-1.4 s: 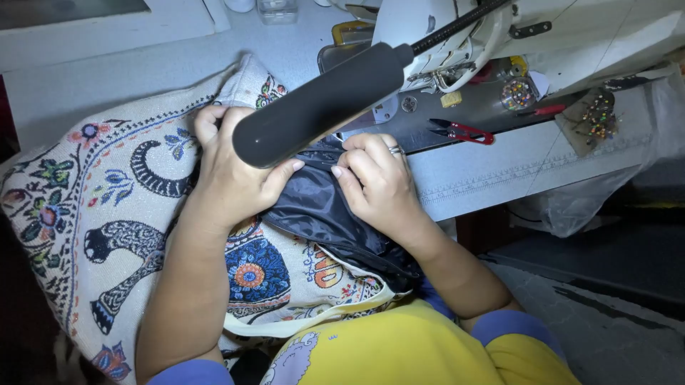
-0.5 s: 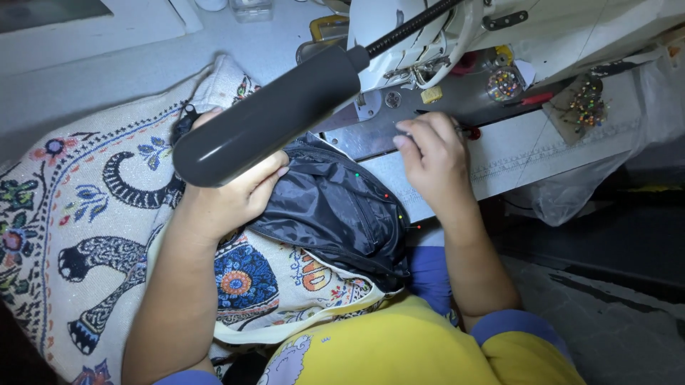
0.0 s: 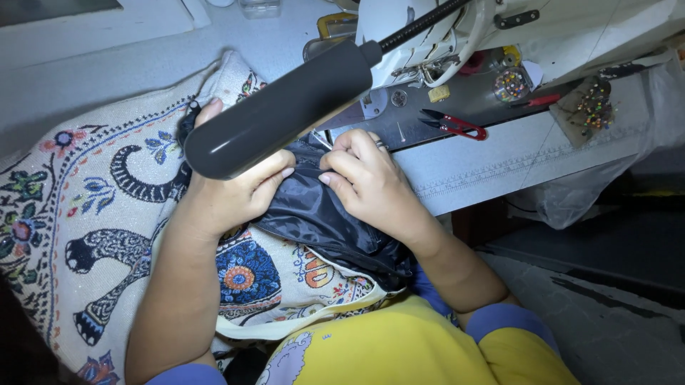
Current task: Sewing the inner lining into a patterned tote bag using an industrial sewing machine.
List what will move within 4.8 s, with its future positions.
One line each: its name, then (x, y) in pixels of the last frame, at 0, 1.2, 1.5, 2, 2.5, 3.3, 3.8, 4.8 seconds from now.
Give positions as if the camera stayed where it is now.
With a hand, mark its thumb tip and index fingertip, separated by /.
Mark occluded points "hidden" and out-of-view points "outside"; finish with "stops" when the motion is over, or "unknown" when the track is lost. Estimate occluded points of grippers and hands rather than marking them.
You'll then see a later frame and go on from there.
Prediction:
left hand: (293, 161)/(289, 161) (285, 150)/(292, 150) (284, 155)/(287, 163) (273, 155)/(283, 178) (272, 162)/(287, 175) (273, 156)/(282, 174) (274, 160)/(281, 178) (288, 160)/(292, 161)
right hand: (324, 174)/(324, 170) (376, 115)/(376, 111) (385, 117)/(385, 120) (443, 164)/(432, 166) (313, 157)/(324, 163) (313, 156)/(321, 158) (312, 170)/(315, 169) (322, 160)/(331, 163)

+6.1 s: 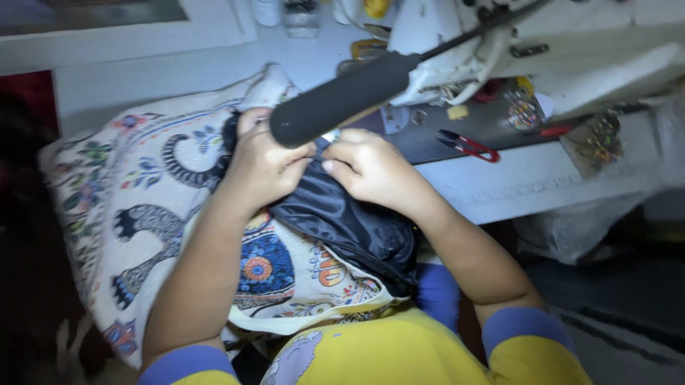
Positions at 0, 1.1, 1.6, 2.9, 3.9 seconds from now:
patterned tote bag with black lining: (238, 222) (253, 227) (232, 223) (238, 218) (238, 217)
left hand: (307, 153)/(310, 152) (300, 141)/(305, 113) (282, 132)/(300, 118) (324, 149)/(320, 118) (321, 150)/(315, 119)
right hand: (326, 163)/(328, 164) (334, 128)/(336, 121) (333, 146)/(332, 143) (334, 151)/(335, 146) (361, 183)/(363, 166)

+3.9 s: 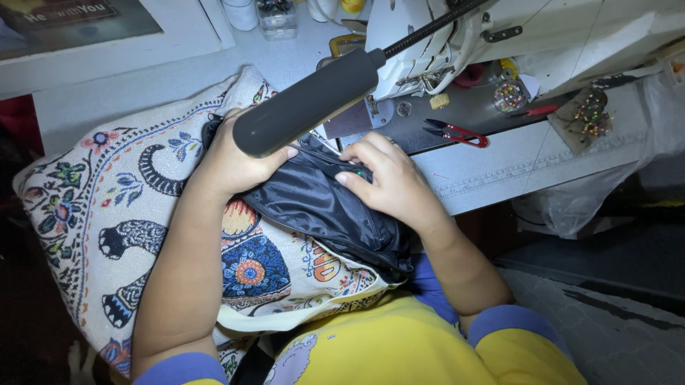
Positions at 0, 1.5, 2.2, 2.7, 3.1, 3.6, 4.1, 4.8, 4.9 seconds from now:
left hand: (298, 149)/(289, 118) (296, 154)/(301, 146) (297, 157)/(294, 133) (293, 155)/(296, 126) (293, 154)/(298, 128) (297, 155)/(296, 127) (292, 151)/(301, 126) (298, 149)/(312, 124) (299, 150)/(313, 122)
right hand: (342, 178)/(343, 160) (443, 161)/(440, 153) (407, 164)/(401, 164) (323, 157)/(319, 157) (321, 160)/(317, 164) (318, 160)/(316, 164) (322, 159)/(320, 163) stops

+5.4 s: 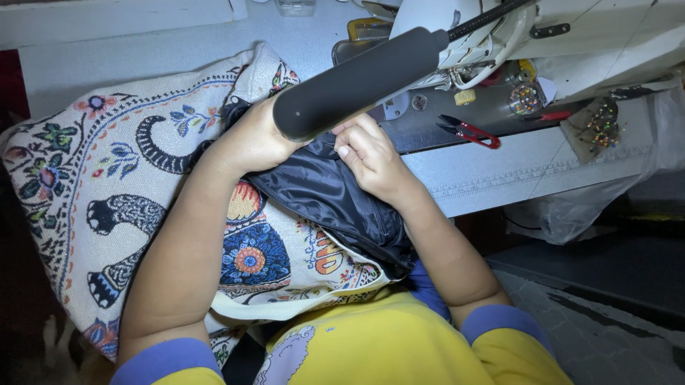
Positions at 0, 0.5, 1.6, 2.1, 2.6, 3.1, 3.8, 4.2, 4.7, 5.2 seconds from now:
patterned tote bag with black lining: (224, 212) (224, 211) (225, 211) (227, 209) (227, 217) (252, 204) (217, 214) (239, 210) (243, 203) (240, 201)
left hand: (312, 134)/(325, 102) (315, 134)/(323, 100) (248, 74)/(249, 84) (258, 80)/(264, 85) (263, 81)/(268, 69) (296, 57)/(304, 46) (313, 64)/(309, 57) (346, 67)/(348, 72) (358, 72)/(363, 73) (352, 91)/(358, 65)
right hand: (339, 145)/(338, 150) (335, 144)/(332, 148) (357, 183)/(348, 173) (361, 182)/(350, 188) (339, 192)/(341, 174) (387, 200)/(367, 195) (325, 176)/(317, 169) (363, 124)/(365, 91) (383, 111)/(393, 105) (395, 112)/(387, 117)

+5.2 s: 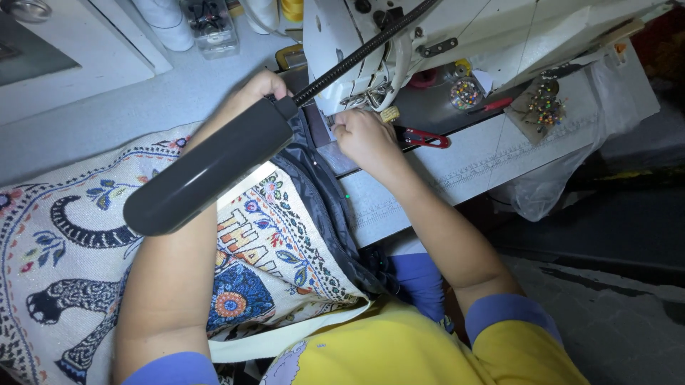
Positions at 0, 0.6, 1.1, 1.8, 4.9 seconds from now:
patterned tote bag with black lining: (196, 252) (199, 251) (201, 247) (220, 244) (237, 227)
left hand: (288, 121)/(290, 94) (305, 146)/(285, 109) (292, 138)/(289, 116) (312, 134)/(310, 108) (326, 130)/(321, 96)
right hand: (339, 130)/(335, 135) (379, 137)/(388, 131) (350, 143)/(340, 132) (346, 169)/(327, 163) unknown

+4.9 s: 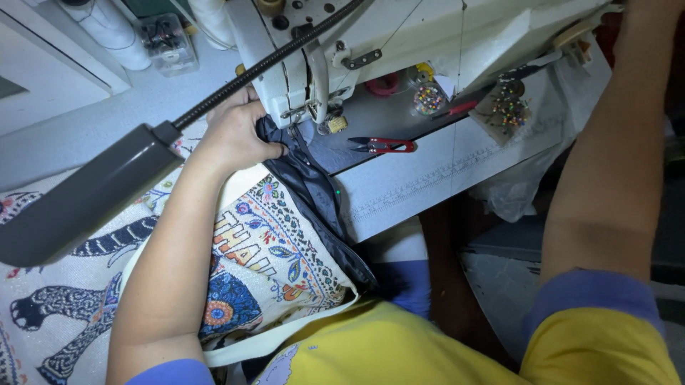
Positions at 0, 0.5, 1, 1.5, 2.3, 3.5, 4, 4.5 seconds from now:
left hand: (284, 152)/(278, 118) (287, 157)/(283, 114) (267, 147)/(267, 128) (288, 154)/(265, 126) (288, 155)/(267, 127) stops

